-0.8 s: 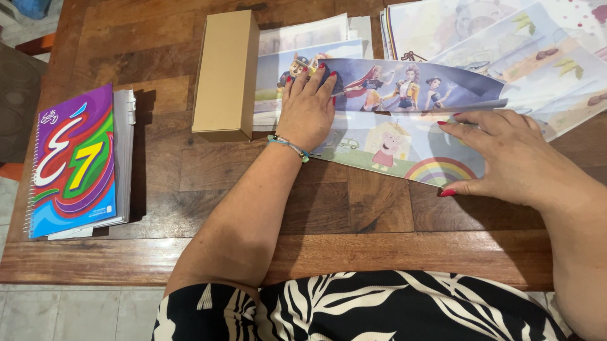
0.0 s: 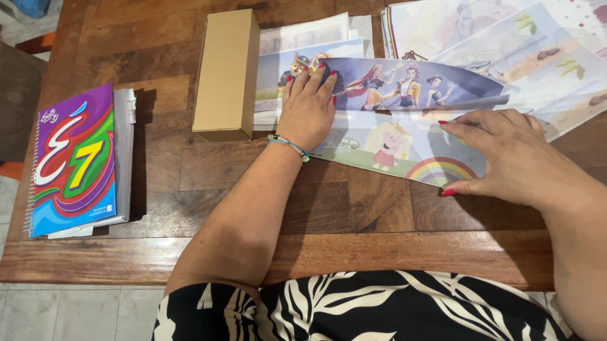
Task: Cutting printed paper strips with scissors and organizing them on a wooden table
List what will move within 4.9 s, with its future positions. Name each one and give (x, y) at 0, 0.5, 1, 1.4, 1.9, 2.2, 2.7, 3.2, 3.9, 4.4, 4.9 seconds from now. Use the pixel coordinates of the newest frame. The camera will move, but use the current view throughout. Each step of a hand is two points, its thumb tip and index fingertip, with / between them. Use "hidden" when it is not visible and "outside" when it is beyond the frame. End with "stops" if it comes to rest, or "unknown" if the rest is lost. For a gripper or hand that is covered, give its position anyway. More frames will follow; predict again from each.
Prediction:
Peppa Pig rainbow paper strip: (398, 149) (401, 143) (400, 142) (401, 143) (401, 143) (400, 143) (401, 143) (401, 141) (444, 89) (433, 69) (429, 79)
purple paper strip with three girl characters: (408, 86) (410, 86) (410, 86) (410, 86) (410, 87) (410, 86) (410, 87) (409, 86) (371, 74) (424, 95) (425, 110)
left hand: (331, 101)/(334, 77) (332, 101)/(334, 76) (332, 101)/(334, 76) (332, 100)/(334, 76) (332, 100)/(335, 77) (332, 100)/(334, 76) (331, 100)/(334, 76) (328, 101)/(333, 77) (309, 70)/(334, 74) (324, 78)/(335, 86) (362, 134)/(357, 69)
right hand: (449, 194)/(446, 128) (453, 170)/(458, 118) (456, 166)/(460, 121) (463, 157)/(470, 126) (468, 153)/(473, 126) (469, 153)/(472, 126) (469, 150)/(474, 127) (469, 144)/(471, 131) (537, 58)/(548, 49) (489, 53)/(492, 56) (488, 77)/(493, 70)

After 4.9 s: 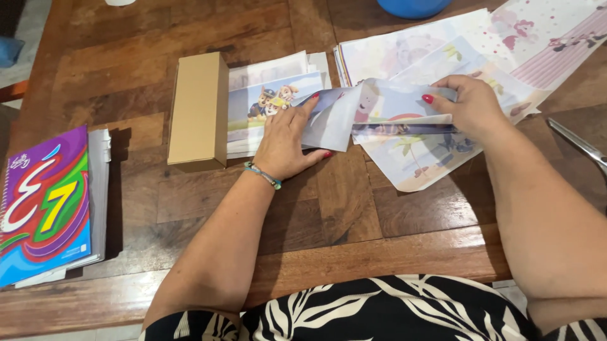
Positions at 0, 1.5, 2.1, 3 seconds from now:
Peppa Pig rainbow paper strip: (379, 102) (375, 105) (376, 79) (376, 84)
purple paper strip with three girl characters: (379, 129) (366, 92) hidden hidden
left hand: (327, 154)/(315, 98) (305, 103)/(302, 100) (292, 80)/(295, 87) (290, 80)/(293, 87)
right hand: (428, 98)/(432, 91) (425, 105)/(437, 83) (453, 60)/(456, 75) (447, 69)/(451, 73)

